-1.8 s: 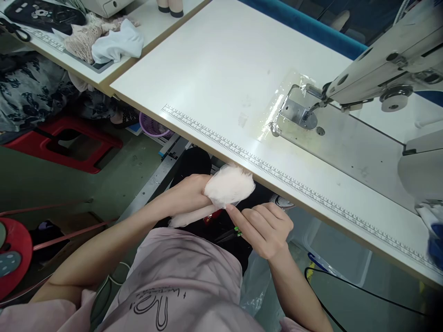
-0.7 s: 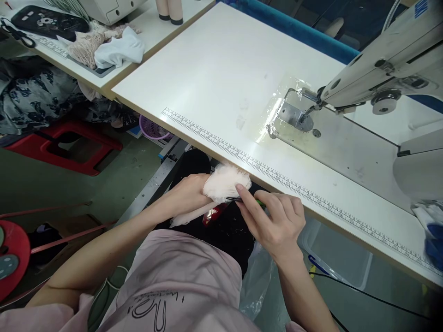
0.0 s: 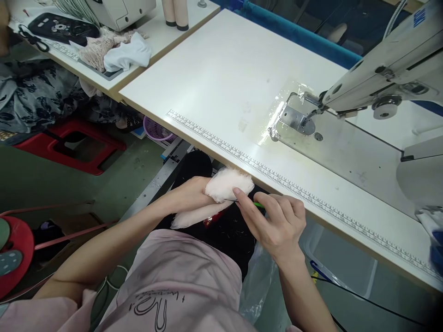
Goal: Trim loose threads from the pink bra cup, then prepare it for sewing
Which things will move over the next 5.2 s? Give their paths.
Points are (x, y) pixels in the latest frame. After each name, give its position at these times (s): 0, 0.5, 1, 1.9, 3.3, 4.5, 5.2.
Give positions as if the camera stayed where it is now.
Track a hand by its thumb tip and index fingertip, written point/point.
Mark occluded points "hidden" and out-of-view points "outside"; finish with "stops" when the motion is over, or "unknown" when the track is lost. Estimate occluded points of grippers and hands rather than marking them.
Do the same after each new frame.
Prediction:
pale pink bra cup stack: (226, 188) (227, 189) (227, 190) (226, 193) (207, 191) (189, 188) (198, 223)
green thread snips: (255, 205) (252, 216) (241, 204) (326, 182) stops
thin white tie string: hidden hidden hidden hidden (236, 203) (233, 217) (236, 230)
left hand: (230, 200)/(223, 201) (229, 199)/(218, 200) (228, 201)/(218, 201) (227, 202)/(226, 200) (207, 201)/(209, 196) (193, 200)/(197, 187) (194, 228)/(186, 229)
right hand: (243, 198)/(237, 188) (244, 216)/(245, 199) (243, 202)/(243, 197) (317, 175)/(322, 172) (253, 190)/(240, 189) (260, 226)/(257, 241) (237, 227)/(227, 219)

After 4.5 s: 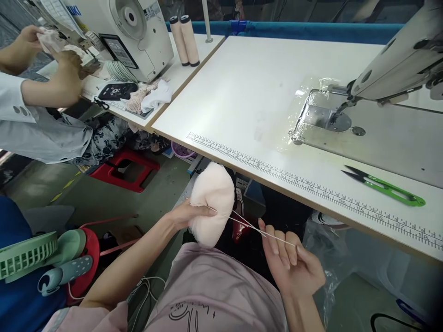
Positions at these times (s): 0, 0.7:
pale pink bra cup stack: (212, 201) (224, 238)
thin white tie string: (260, 231) (265, 247)
left hand: (216, 213)/(220, 200) (221, 243)/(213, 244)
right hand: (293, 243)/(293, 261) (266, 243)/(253, 234)

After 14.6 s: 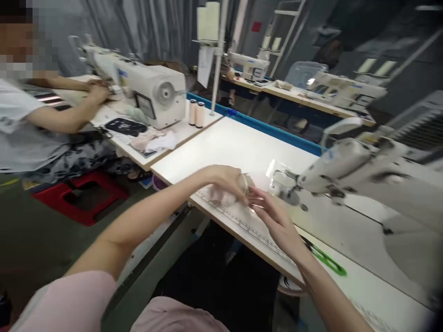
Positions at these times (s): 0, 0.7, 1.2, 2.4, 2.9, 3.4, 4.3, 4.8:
bundle of pink lace fabric: (232, 189) (251, 194) (245, 193) (235, 177) (236, 182) (247, 175) (238, 167) (254, 183)
cream fabric tie strip: (245, 185) (243, 188) (244, 190) (294, 213) (403, 314) outside (294, 269) hidden
left hand: (256, 204)/(241, 184) (244, 206)/(243, 187) (232, 201)/(245, 180) (228, 189)/(232, 173) (233, 195)/(232, 177) (246, 187)/(240, 160) (244, 171)/(239, 165) (255, 181)/(256, 182)
right hand: (259, 204)/(253, 188) (255, 203)/(251, 203) (258, 206)/(257, 213) (300, 212)/(291, 209) (418, 311)/(397, 301) (403, 330)/outside (314, 272)/(301, 264) unknown

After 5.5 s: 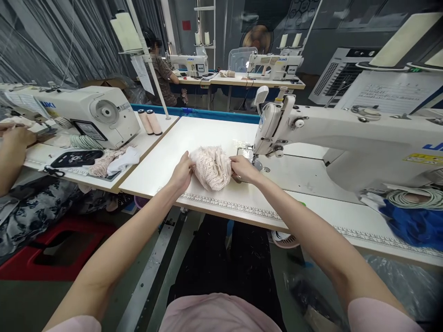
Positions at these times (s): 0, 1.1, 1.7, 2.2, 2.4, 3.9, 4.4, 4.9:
cream fabric tie strip: hidden (239, 193) (237, 204) (233, 204) (234, 204) (390, 187) hidden hidden
left hand: (197, 164)/(188, 150) (231, 200)/(228, 201) (232, 201)/(230, 206) (227, 197)/(231, 194) (229, 200)/(225, 200) (222, 216)/(226, 214) (207, 212)/(215, 207) (183, 187)/(188, 179)
right hand: (227, 164)/(223, 169) (254, 189)/(252, 182) (242, 206)/(243, 200) (240, 206)/(241, 204) (238, 205)/(239, 203) (392, 180)/(391, 182) unknown

